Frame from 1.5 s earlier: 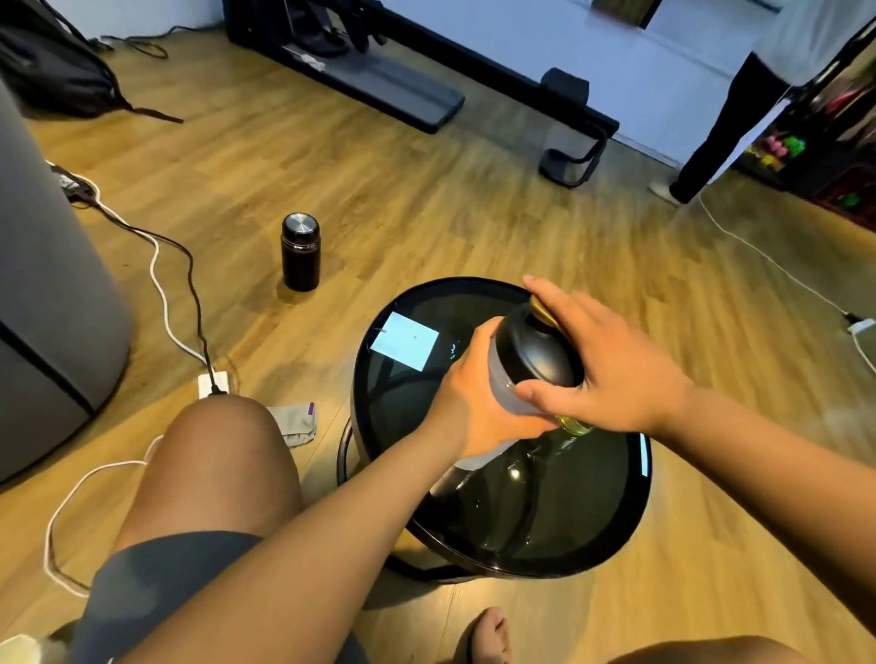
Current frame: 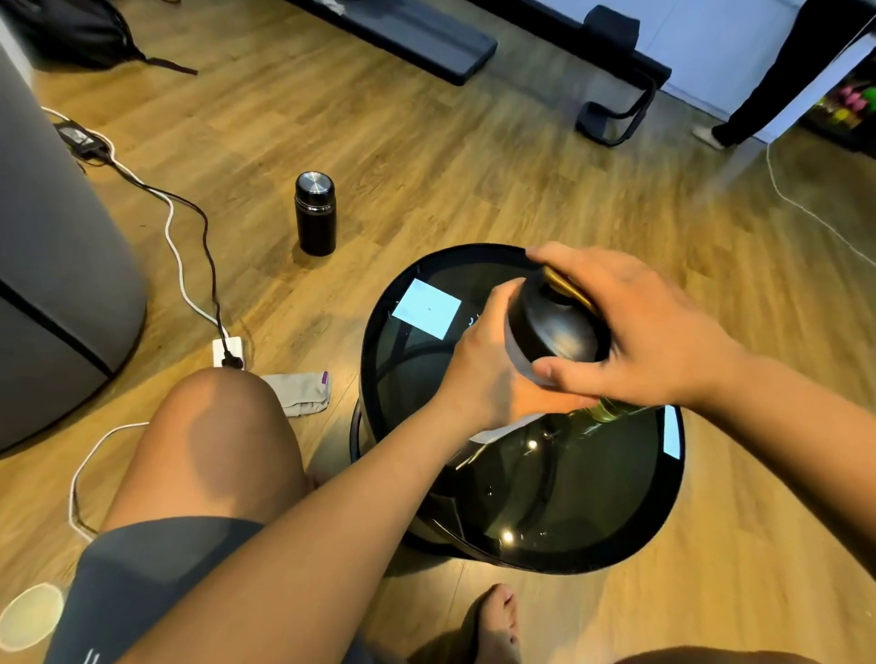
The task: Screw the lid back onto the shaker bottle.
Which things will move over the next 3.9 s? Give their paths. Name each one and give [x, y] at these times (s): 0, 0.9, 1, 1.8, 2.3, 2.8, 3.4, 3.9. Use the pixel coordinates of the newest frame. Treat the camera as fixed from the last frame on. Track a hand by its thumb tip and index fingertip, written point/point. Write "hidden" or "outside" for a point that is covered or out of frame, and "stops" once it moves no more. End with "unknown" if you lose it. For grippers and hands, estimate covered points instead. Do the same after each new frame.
black shaker lid with gold flip cap: [557, 320] [557, 315] [557, 312] [570, 325] [563, 321] [564, 324] [575, 331] [555, 307]
left hand: [586, 397]/[529, 285] [585, 397]/[530, 286] [585, 399]/[532, 283] [582, 402]/[531, 291] [580, 401]/[536, 319] [576, 403]/[532, 301] stops
right hand: [538, 367]/[526, 257] [531, 348]/[538, 239] [526, 342]/[541, 232] [574, 266]/[570, 232] [536, 302]/[581, 282] [580, 249]/[645, 257] [592, 231]/[619, 279] [507, 297]/[580, 276]

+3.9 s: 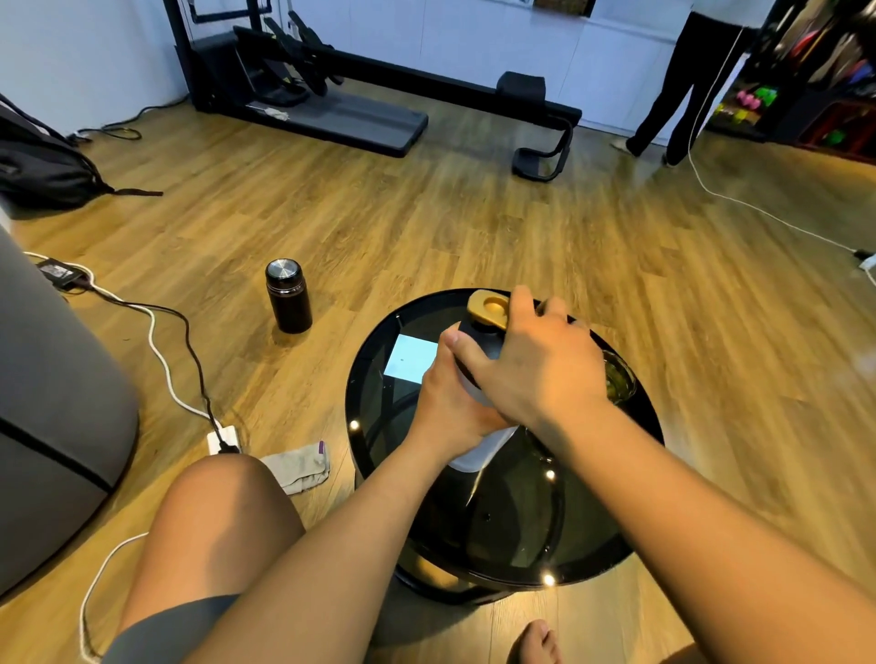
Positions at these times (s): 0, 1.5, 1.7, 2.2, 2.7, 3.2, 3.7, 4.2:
right hand: [448, 337]/[510, 306] [457, 338]/[461, 308] [456, 334]/[465, 311] [465, 364]/[462, 270] [470, 321]/[496, 287] [469, 317]/[501, 289] [476, 313]/[508, 301] [474, 311]/[509, 292]

